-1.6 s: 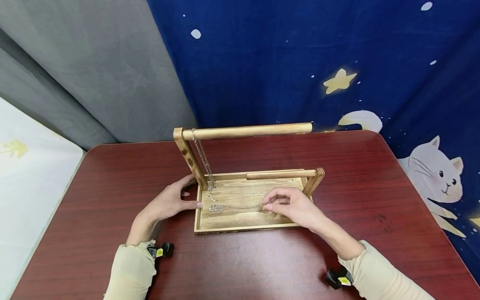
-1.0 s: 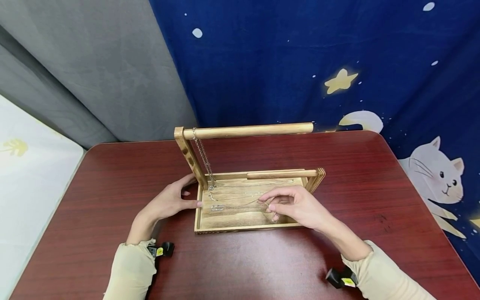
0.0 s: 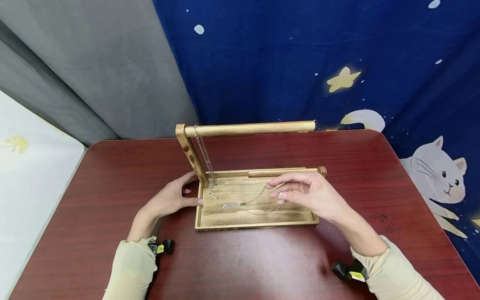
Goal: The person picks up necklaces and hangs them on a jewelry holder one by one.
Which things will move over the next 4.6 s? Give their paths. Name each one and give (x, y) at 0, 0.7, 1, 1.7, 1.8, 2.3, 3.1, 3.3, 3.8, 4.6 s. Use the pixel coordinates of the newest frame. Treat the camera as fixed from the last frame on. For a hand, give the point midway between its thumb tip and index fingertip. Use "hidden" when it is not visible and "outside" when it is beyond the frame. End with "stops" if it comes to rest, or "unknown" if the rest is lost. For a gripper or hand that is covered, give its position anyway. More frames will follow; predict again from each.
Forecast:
silver chain necklace with bar pendant: (255, 199) (269, 191) (275, 188) (300, 173) (299, 175) (318, 173) (336, 176) (344, 173) (353, 164) (344, 144)
right hand: (270, 191) (279, 178) (289, 175) (309, 164) (312, 164) (327, 163) (352, 160) (359, 157) (372, 141) (362, 119)

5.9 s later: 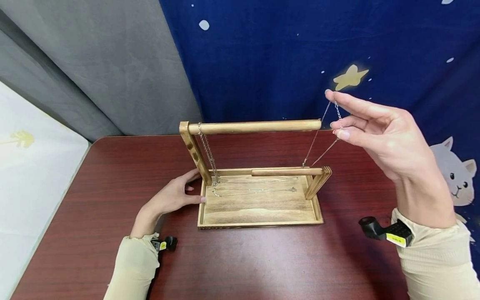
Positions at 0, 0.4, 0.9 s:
silver chain necklace with bar pendant: (325, 133) (315, 133) (300, 133)
right hand: (335, 116) (326, 111) (307, 110)

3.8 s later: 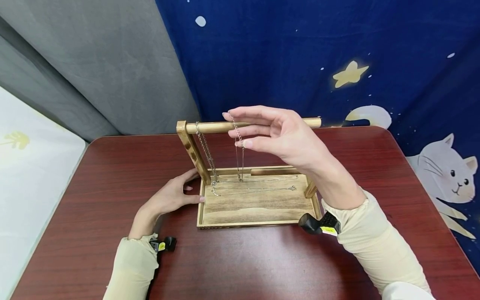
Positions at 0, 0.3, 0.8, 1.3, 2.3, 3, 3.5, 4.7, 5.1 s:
silver chain necklace with bar pendant: (239, 152) (235, 153) (227, 153) (218, 156) stops
right hand: (232, 128) (225, 132) (216, 133) (206, 137) (214, 147) (224, 153) (240, 155) (270, 159) (275, 167)

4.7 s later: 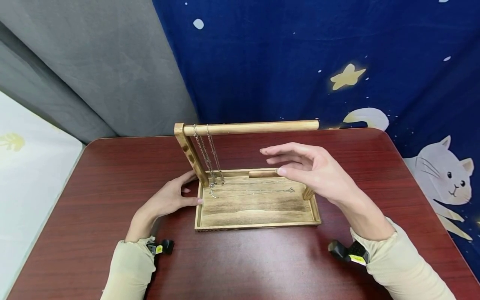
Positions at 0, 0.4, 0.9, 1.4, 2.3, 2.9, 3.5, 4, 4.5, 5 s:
right hand: (268, 161) (272, 169) (275, 176) (276, 182) (274, 191) (273, 191) (269, 190) (266, 190) (264, 189) (263, 188)

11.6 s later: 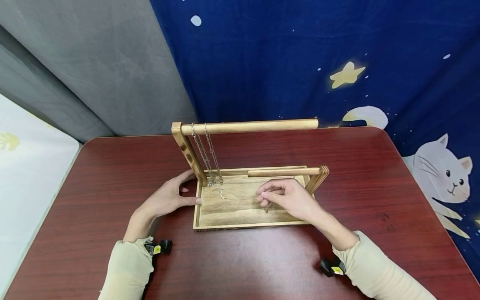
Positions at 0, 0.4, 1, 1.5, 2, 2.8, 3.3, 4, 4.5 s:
thin gold necklace with curved pendant: (250, 197) (252, 198) (262, 199) (274, 200) (278, 199) (302, 192) (321, 185) (337, 177) (346, 171)
right hand: (255, 196) (256, 199) (259, 198) (267, 195) (279, 193) (309, 185) (328, 180) (349, 169) (359, 158)

